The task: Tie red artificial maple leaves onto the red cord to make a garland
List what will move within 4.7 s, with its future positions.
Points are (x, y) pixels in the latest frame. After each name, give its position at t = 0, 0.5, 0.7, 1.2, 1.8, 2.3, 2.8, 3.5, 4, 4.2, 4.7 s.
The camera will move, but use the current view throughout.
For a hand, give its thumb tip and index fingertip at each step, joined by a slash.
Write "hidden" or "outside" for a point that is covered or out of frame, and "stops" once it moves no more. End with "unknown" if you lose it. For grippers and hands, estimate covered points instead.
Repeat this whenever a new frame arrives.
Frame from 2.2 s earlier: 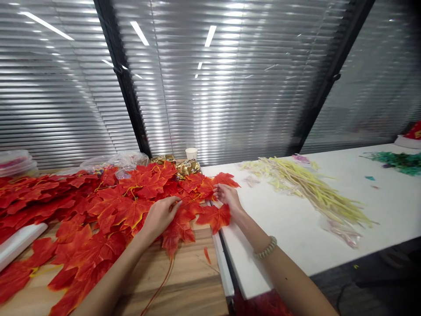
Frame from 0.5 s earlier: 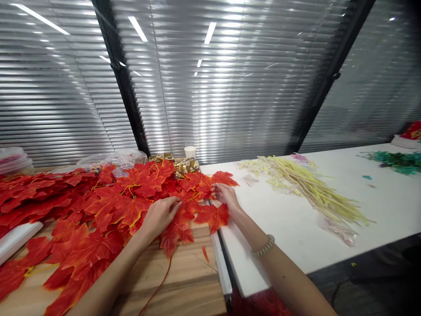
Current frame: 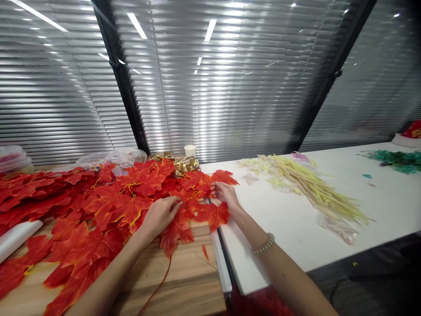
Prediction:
left hand: (181, 203)/(182, 205) (182, 204)/(182, 207) (182, 205)/(182, 208) (182, 206)/(182, 208) (182, 203)/(183, 205) (178, 198)/(179, 199) (175, 196)/(175, 197) (172, 192)/(171, 193) (169, 191)/(169, 192) (169, 191)/(169, 193) (173, 194)/(172, 196)

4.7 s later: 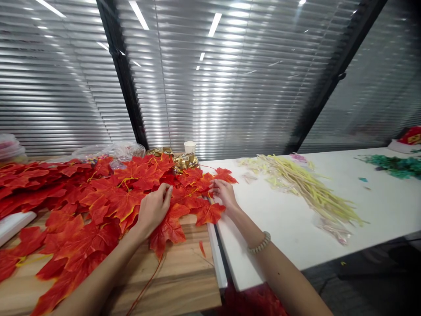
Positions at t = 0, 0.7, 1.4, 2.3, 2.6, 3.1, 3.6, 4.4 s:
left hand: (172, 190)/(170, 192) (175, 193)/(173, 196) (177, 196)/(176, 199) (180, 199)/(177, 203) (181, 200)/(177, 205) (183, 203)/(178, 209) stops
right hand: (214, 179)/(212, 183) (210, 181)/(208, 186) (208, 184)/(205, 188) (208, 184)/(204, 189) (207, 185)/(204, 190) (205, 187)/(203, 193) stops

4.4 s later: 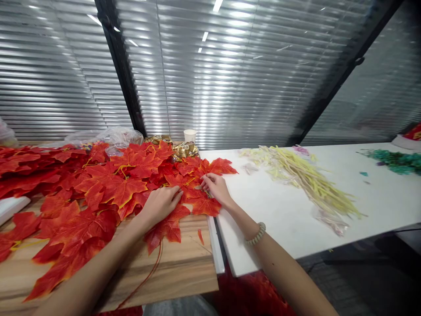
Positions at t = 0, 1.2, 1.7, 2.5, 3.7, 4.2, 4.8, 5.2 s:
left hand: (182, 193)/(177, 199) (183, 194)/(177, 199) (182, 194)/(176, 199) (183, 195)/(179, 199) (184, 197)/(179, 199) (183, 196)/(179, 199) (180, 182)/(176, 192) (173, 173)/(174, 184)
right hand: (204, 178)/(202, 184) (202, 179)/(200, 185) (201, 180)/(200, 186) (201, 180)/(199, 186) (200, 181)/(198, 186) (200, 181)/(197, 186) (208, 170)/(202, 180) (215, 168)/(206, 174)

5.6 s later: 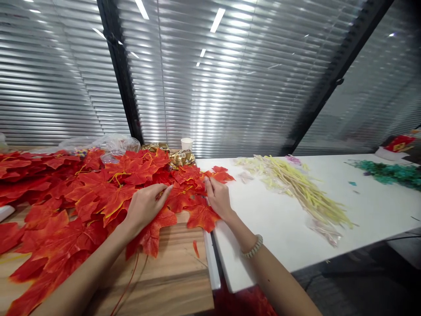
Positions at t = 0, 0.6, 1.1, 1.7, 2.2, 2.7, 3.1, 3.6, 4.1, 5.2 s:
red cord garland with maple leaves: (187, 211) (192, 212) (208, 197) (189, 213) (188, 216) (199, 197) (203, 190) (215, 189) (201, 192) (195, 196)
left hand: (172, 189)/(168, 195) (174, 192)/(164, 199) (178, 198)/(169, 204) (181, 199)/(178, 201) (182, 202)/(179, 205) (179, 201)/(173, 208) (175, 198)/(168, 207) (169, 197)/(173, 196) (171, 197)/(172, 199) (178, 202)/(175, 206)
right hand: (207, 180)/(205, 190) (205, 184)/(204, 186) (232, 171)/(229, 173) (199, 190)/(191, 187) (188, 202)/(178, 195) (224, 176)/(218, 171) (231, 172)/(225, 167) (263, 171)/(259, 166) (218, 177)/(209, 177) (210, 186)/(197, 186)

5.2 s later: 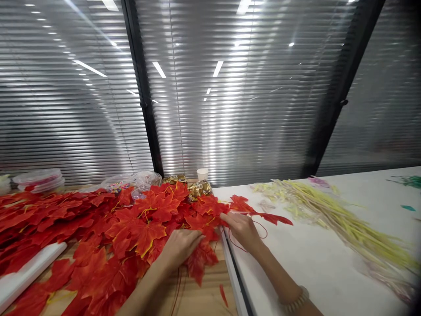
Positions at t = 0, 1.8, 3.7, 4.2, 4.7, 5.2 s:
red cord garland with maple leaves: (217, 230) (211, 246) (222, 247) (218, 259) (208, 263) (210, 272)
left hand: (201, 236)/(198, 241) (189, 219)/(191, 218) (191, 242)/(189, 256) (191, 234)/(190, 246) (201, 228)/(201, 239) (210, 243)/(212, 252)
right hand: (231, 219)/(218, 218) (256, 202)/(252, 199) (287, 200)/(278, 208) (283, 202)/(281, 209) (209, 234)/(205, 233) (206, 240)/(208, 245)

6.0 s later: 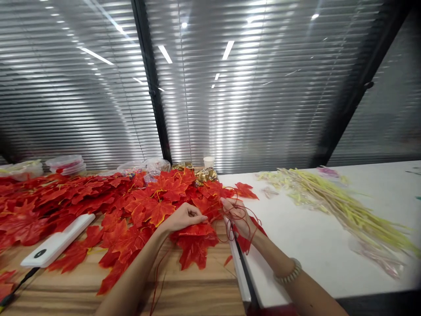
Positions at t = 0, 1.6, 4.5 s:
red cord garland with maple leaves: (214, 233) (293, 130) hidden
left hand: (207, 219)/(202, 226) (205, 223)/(193, 228) outside
right hand: (223, 199)/(230, 212) (331, 103)/(327, 97) unknown

